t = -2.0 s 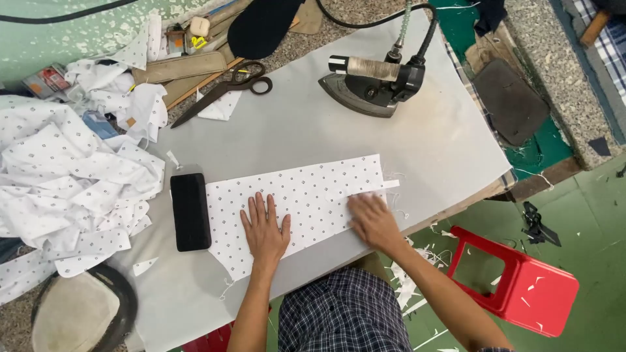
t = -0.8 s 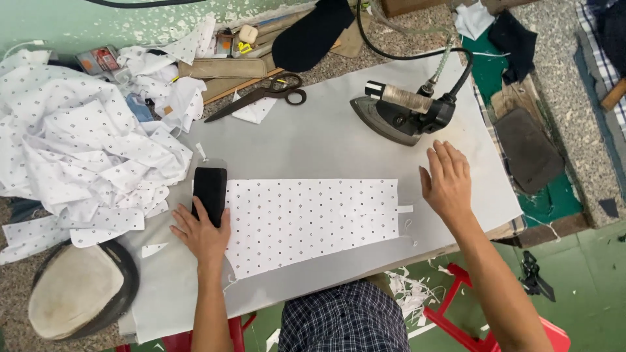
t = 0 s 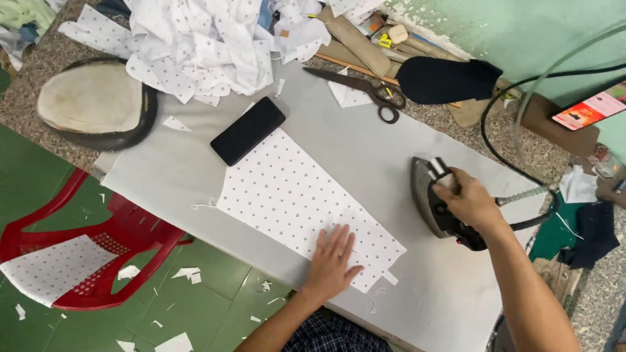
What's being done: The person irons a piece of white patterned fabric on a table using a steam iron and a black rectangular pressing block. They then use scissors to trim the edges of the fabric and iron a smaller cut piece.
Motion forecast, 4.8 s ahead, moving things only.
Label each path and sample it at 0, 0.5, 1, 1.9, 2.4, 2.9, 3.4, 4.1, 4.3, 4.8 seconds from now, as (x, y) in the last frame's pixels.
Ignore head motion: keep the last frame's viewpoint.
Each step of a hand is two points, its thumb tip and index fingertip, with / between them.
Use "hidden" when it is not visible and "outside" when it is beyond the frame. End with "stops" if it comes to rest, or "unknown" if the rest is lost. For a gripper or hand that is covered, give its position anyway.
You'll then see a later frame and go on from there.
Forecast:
steam iron: (448, 203) (316, 181) (355, 212) (388, 243) (384, 233) (386, 237) (402, 254) (408, 263) (432, 252) (456, 225)
black rectangular pressing block: (247, 131) (247, 131) (247, 131) (247, 131) (246, 126) (310, 207) (309, 213) (312, 205) (348, 213) (405, 254)
left hand: (366, 267)/(354, 233) (404, 275)/(389, 242) (432, 288)/(403, 253) (331, 249)/(326, 241) (262, 136)/(252, 109) (327, 215)/(319, 193) (331, 217)/(317, 199) (328, 214)/(325, 192) (355, 230)/(370, 210) (415, 257)/(432, 254)
right hand: (437, 187)/(446, 173) (287, 171)/(305, 161) (331, 200)/(348, 193) (369, 234)/(384, 228) (368, 235)/(381, 217) (371, 234)/(386, 225) (389, 247)/(402, 242) (395, 258)/(408, 252) (422, 241)/(440, 235) (450, 204)/(473, 201)

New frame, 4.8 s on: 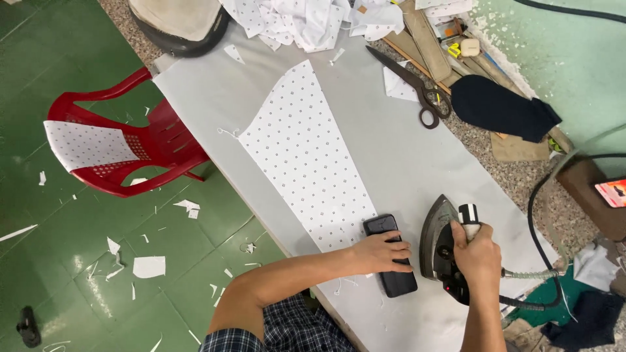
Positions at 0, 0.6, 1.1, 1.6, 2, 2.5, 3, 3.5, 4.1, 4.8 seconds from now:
steam iron: (452, 246) (450, 240) (299, 108) (265, 114) (250, 126) (251, 135) (288, 128) (338, 107) (418, 172) (304, 193)
black rectangular pressing block: (390, 255) (322, 105) (305, 64) (303, 48) (306, 51) (304, 50) (240, 55) (223, 84) (320, 132) (269, 126)
left hand: (399, 263)/(416, 265) (316, 126)/(339, 105) (297, 30)/(316, 54) (290, 72)/(316, 57) (313, 49)/(324, 58) (309, 68)/(320, 57) (248, 77)/(247, 56) (236, 105)/(227, 82) (324, 155)/(331, 136) (270, 130)/(275, 121)
right hand: (454, 223)/(479, 231) (454, 219)/(469, 222) (293, 89)/(314, 97) (252, 91)/(270, 106) (234, 109)/(250, 121) (229, 118)/(248, 125) (261, 117)/(284, 121) (329, 88)/(350, 96) (425, 148)/(442, 155) (276, 181)/(295, 176)

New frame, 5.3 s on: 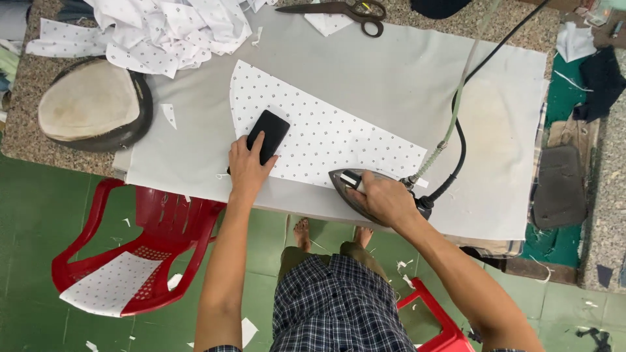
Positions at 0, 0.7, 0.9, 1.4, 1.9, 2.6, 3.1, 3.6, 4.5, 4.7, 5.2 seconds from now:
steam iron: (374, 196) (476, 236) (504, 232) (493, 173) (496, 171) (443, 153) (354, 147) (387, 165) (406, 169) (406, 168) (412, 171)
black rectangular pressing block: (260, 143) (380, 194) (394, 201) (392, 202) (394, 196) (278, 136) (278, 136) (278, 136) (280, 136) (286, 142) (288, 142)
left hand: (276, 156)/(262, 133) (374, 212)/(395, 189) (389, 217)/(410, 195) (388, 219)/(406, 196) (397, 212)/(407, 190) (314, 153)/(306, 142) (447, 202)/(418, 181) (452, 209)/(436, 193) (302, 136)/(278, 121) (307, 142)/(280, 130) (311, 147)/(280, 131)
right hand: (353, 195)/(369, 188) (461, 230)/(476, 220) (495, 214)/(514, 210) (494, 164)/(516, 153) (510, 204)/(519, 178) (428, 148)/(436, 127) (330, 143)/(345, 131) (365, 159)/(381, 149) (391, 168)/(408, 160) (389, 166)/(405, 157) (395, 168)/(411, 161)

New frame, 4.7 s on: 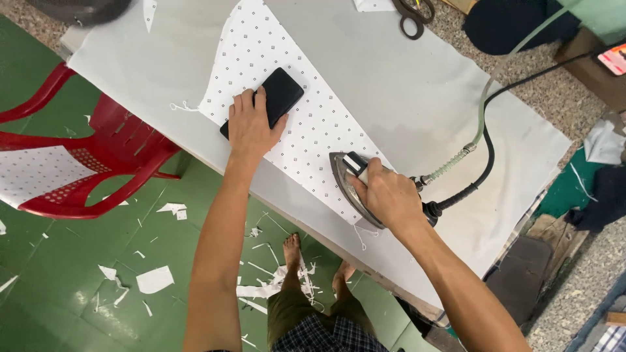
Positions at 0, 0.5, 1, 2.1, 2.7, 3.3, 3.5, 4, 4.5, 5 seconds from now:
steam iron: (370, 191) (375, 197) (388, 212) (456, 262) (462, 257) (465, 258) (464, 256) (462, 254) (461, 252) (380, 135)
black rectangular pressing block: (262, 105) (264, 106) (264, 105) (364, 181) (367, 187) (369, 189) (363, 182) (363, 185) (320, 112) (281, 87)
left hand: (285, 116)/(261, 88) (288, 123)/(260, 90) (288, 123)/(260, 90) (346, 194)/(376, 175) (346, 195)/(379, 180) (349, 197)/(381, 183) (343, 189)/(377, 176) (342, 192)/(376, 182) (307, 128)/(334, 108) (290, 104)/(283, 76)
right hand: (353, 180)/(375, 179) (358, 186)/(379, 186) (372, 202)/(391, 203) (459, 238)/(488, 244) (448, 269)/(498, 259) (463, 245)/(487, 243) (464, 246)/(489, 243) (463, 246)/(487, 244) (465, 241)/(484, 238) (354, 126)/(364, 110)

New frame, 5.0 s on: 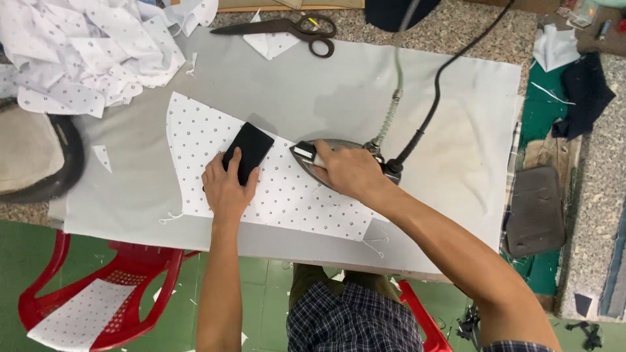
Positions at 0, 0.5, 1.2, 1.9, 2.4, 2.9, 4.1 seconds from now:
steam iron: (342, 162) (346, 166) (378, 182) (447, 216) (501, 223) (482, 220) (297, 217)
black rectangular pressing block: (242, 158) (240, 160) (274, 161) (334, 181) (369, 192) (303, 153) (211, 154)
left hand: (257, 168)/(238, 149) (260, 170)/(239, 149) (274, 182)/(290, 146) (331, 200)/(350, 167) (361, 212)/(385, 181) (308, 169)/(318, 137) (210, 161)/(209, 145)
right hand: (316, 167)/(318, 147) (327, 170)/(335, 161) (351, 183)/(363, 173) (417, 210)/(433, 202) (501, 210)/(523, 198) (488, 234)/(509, 200) (271, 234)/(285, 217)

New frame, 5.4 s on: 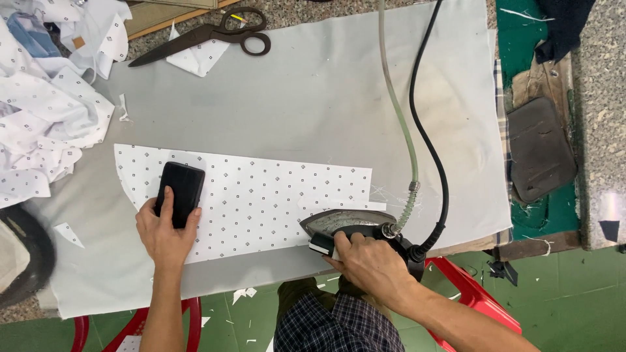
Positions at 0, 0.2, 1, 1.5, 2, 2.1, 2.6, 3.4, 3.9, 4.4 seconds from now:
steam iron: (356, 238) (364, 238) (398, 246) (461, 259) (568, 176) (557, 165) (576, 169) hidden hidden hidden
black rectangular pressing block: (178, 199) (178, 199) (200, 203) (334, 222) (421, 170) (427, 149) (447, 140) (470, 127) stops
large dark tailor's scissors: (205, 36) (205, 36) (205, 36) (205, 36) (205, 36) (205, 36) (205, 36) (197, 42) (219, 206) (195, 333)
left hand: (198, 209)/(169, 189) (199, 209)/(169, 189) (220, 221)/(208, 192) (355, 250)/(367, 227) (453, 200)/(461, 174) (462, 182)/(461, 156) (299, 212)/(275, 190) (235, 213)/(204, 196) (199, 245)/(175, 229) (172, 284)/(152, 271)
right hand: (327, 258)/(351, 250) (334, 259)/(358, 248) (374, 256)/(391, 244) (435, 261)/(451, 247) (565, 140)/(582, 143) (566, 134)/(583, 130) (472, 153)/(495, 127) (245, 45)/(230, 34) (248, 229)/(255, 213) (220, 345)/(247, 348)

